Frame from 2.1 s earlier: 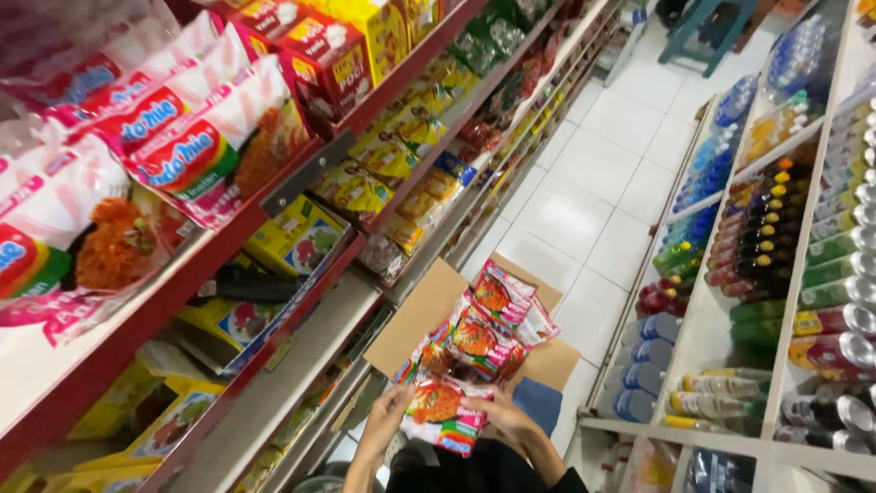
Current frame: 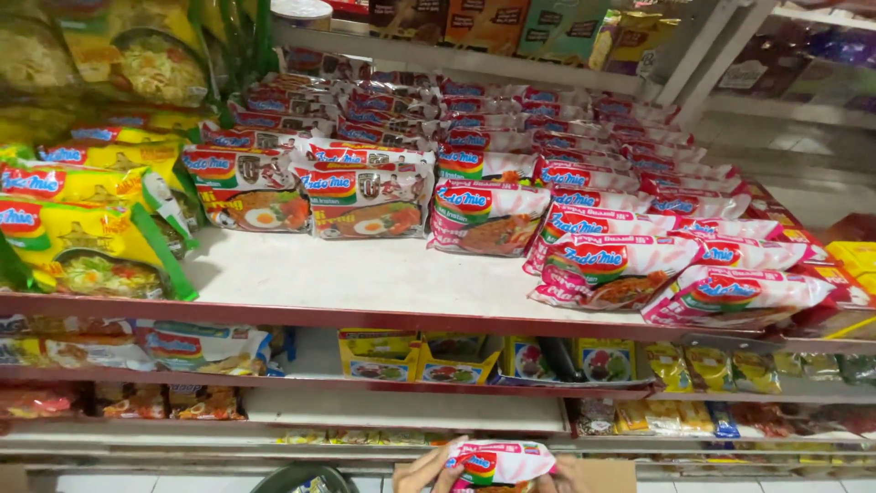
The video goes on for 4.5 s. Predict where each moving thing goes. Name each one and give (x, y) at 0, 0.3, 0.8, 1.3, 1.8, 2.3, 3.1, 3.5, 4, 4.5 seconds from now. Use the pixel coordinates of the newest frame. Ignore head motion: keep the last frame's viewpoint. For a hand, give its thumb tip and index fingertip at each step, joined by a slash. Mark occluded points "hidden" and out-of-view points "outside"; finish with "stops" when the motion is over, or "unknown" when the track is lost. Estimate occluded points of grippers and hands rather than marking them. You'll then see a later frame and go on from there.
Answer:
pink and white Indomie noodle packet: (495, 466) (511, 381) (495, 271) (505, 261) (512, 232) (516, 215) (518, 226) stops
left hand: (457, 460)/(460, 433) (425, 371)/(435, 336) (437, 254)/(436, 228) (452, 266)/(433, 233) (485, 252)/(451, 218) (490, 237)/(462, 205) (473, 250)/(486, 193) (529, 266)/(534, 207) outside/(610, 486) outside
right hand: outside (585, 388)/(596, 374) (562, 274)/(569, 262) (568, 261)/(595, 250) (527, 275)/(545, 239) (529, 262)/(544, 226) (588, 281)/(642, 217) (628, 322)/(696, 277) outside outside

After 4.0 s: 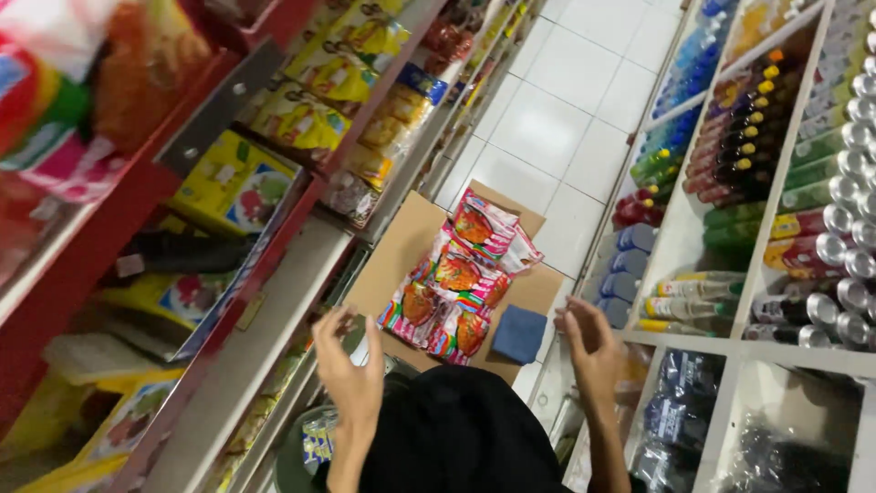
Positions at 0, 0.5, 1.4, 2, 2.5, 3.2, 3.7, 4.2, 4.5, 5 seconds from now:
pink and white Indomie noodle packet: (460, 331) (455, 332) (449, 342) (436, 330) (431, 339) (418, 334) (418, 342) (330, 401) outside outside
left hand: (371, 320)/(345, 307) (438, 309)/(432, 306) (449, 345)/(436, 311) (388, 323)/(409, 313) (380, 326)/(387, 323) (357, 331)/(374, 339) (355, 334)/(368, 344) (262, 433)/(279, 431) outside outside
right hand: (568, 317)/(570, 300) (486, 301)/(496, 280) (470, 326)/(468, 313) (475, 303)/(475, 299) (478, 313)/(481, 308) (464, 317)/(471, 306) (476, 311)/(462, 321) (388, 323)/(381, 323) outside/(132, 456) outside

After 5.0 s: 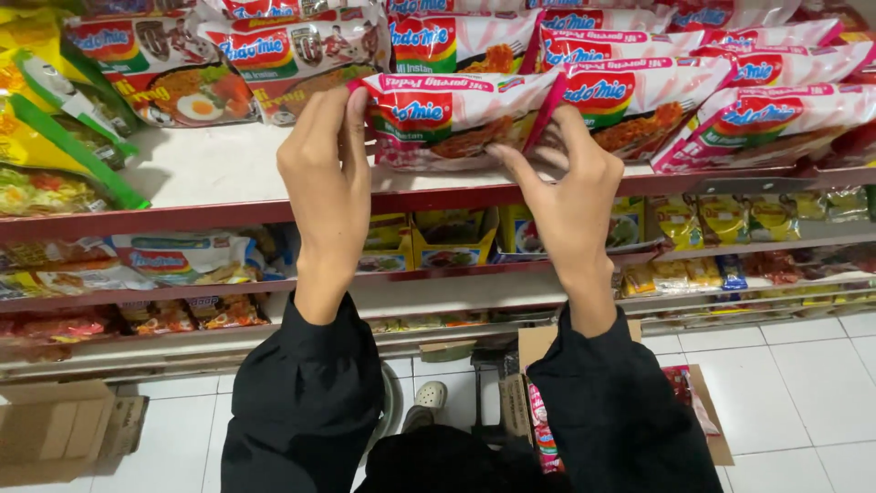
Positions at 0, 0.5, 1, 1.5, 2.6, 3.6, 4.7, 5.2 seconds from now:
pink and white Indomie noodle packet: (458, 119) (451, 105) (452, 108) (463, 107) hidden hidden (479, 102) (479, 102)
pink and white Indomie noodle packet: hidden hidden hidden hidden (563, 462) (591, 444) (561, 393) (560, 393)
left hand: (356, 94)/(352, 95) (422, 127)/(378, 129) (434, 131)/(370, 88) (472, 165)/(472, 66) (554, 464)/(565, 433) (583, 431)/(587, 407) (534, 359)/(541, 362) (533, 358)/(541, 361)
right hand: (493, 147)/(531, 126) (501, 129)/(509, 93) (528, 155)/(542, 115) (568, 142)/(618, 110) (565, 484)/(576, 480) (639, 450)/(634, 449) (626, 396)/(631, 397) (609, 394)/(621, 392)

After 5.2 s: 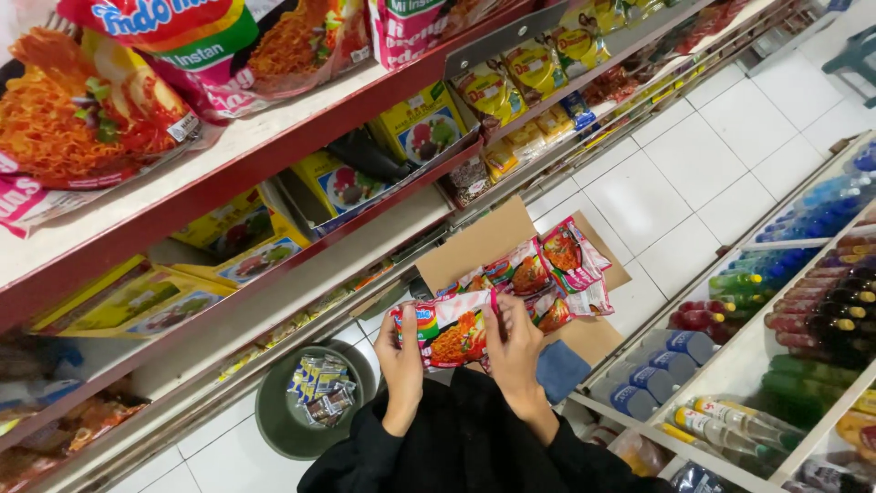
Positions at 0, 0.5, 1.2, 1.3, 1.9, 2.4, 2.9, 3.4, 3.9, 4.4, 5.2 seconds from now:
pink and white Indomie noodle packet: (446, 331) (476, 316) outside outside outside outside (302, 23) stops
pink and white Indomie noodle packet: (482, 302) (482, 302) (482, 302) (482, 302) (482, 302) (482, 302) (482, 302) (482, 302) (455, 325) (470, 326) (424, 307)
left hand: (407, 313)/(418, 309) (412, 324)/(413, 301) (159, 76)/(125, 56) (172, 37)/(134, 15) (291, 81)/(195, 36) (284, 80)/(179, 7) (275, 69)/outside (441, 279)/(429, 255) (446, 325)/(430, 307) (458, 333)/(447, 312) (364, 304)/(389, 304)
right hand: (487, 308)/(497, 301) (532, 300)/(541, 298) outside outside (397, 47)/outside (411, 40)/outside (347, 75)/outside (566, 326)/(566, 312) (451, 352)/(451, 351) (466, 361)/(458, 353) (481, 276)/(476, 272)

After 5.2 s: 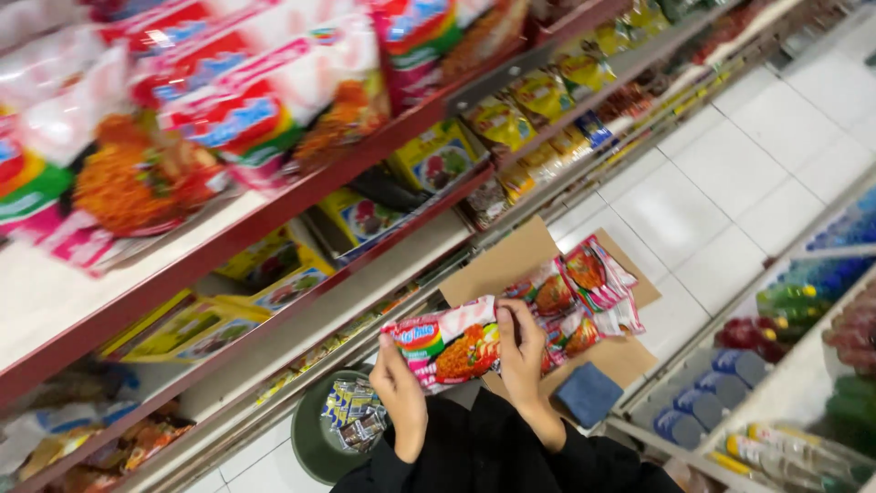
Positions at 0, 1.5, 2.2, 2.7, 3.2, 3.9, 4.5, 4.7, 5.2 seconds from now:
pink and white Indomie noodle packet: (445, 345) (304, 412) (165, 338) (159, 250) (109, 244) (139, 228) hidden hidden hidden
left hand: (386, 344)/(411, 342) (225, 460)/(258, 402) (58, 455)/outside (106, 325)/(6, 296) (65, 309)/(15, 295) (152, 292)/outside unknown
right hand: (500, 312)/(496, 308) (386, 334)/(383, 343) (270, 297)/(265, 240) (267, 245)/(264, 226) (224, 261)/(219, 214) (336, 300)/(345, 250) (595, 410)/(628, 409) (599, 397)/(630, 394) (603, 309)/(634, 289)

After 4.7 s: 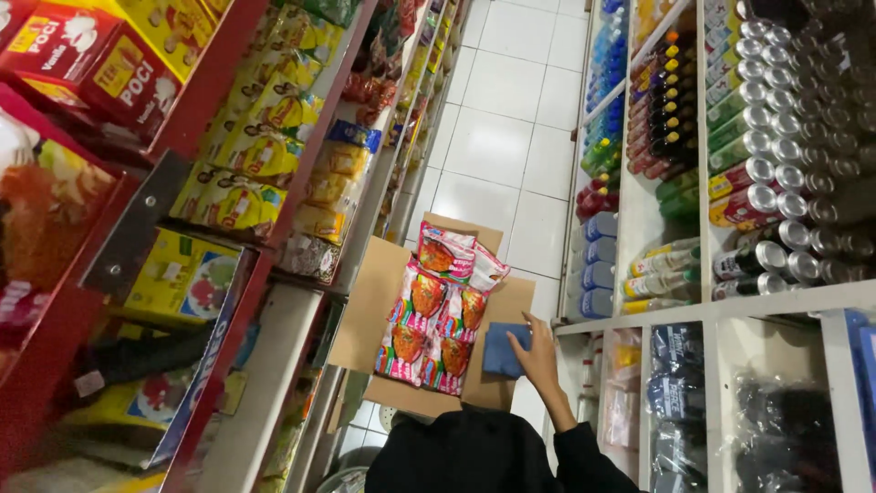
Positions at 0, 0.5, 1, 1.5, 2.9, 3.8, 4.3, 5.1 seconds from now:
pink and white Indomie noodle packet: (464, 311) (464, 311) (451, 300) (444, 299) (418, 318) (427, 320) (426, 303) (373, 331)
right hand: (509, 334)/(526, 311) (451, 271)/(457, 239) (436, 274)/(440, 250) (442, 272)/(445, 253) (442, 294)/(439, 290) (449, 276)/(446, 279) (440, 258)/(435, 258) (395, 267)/(385, 266)

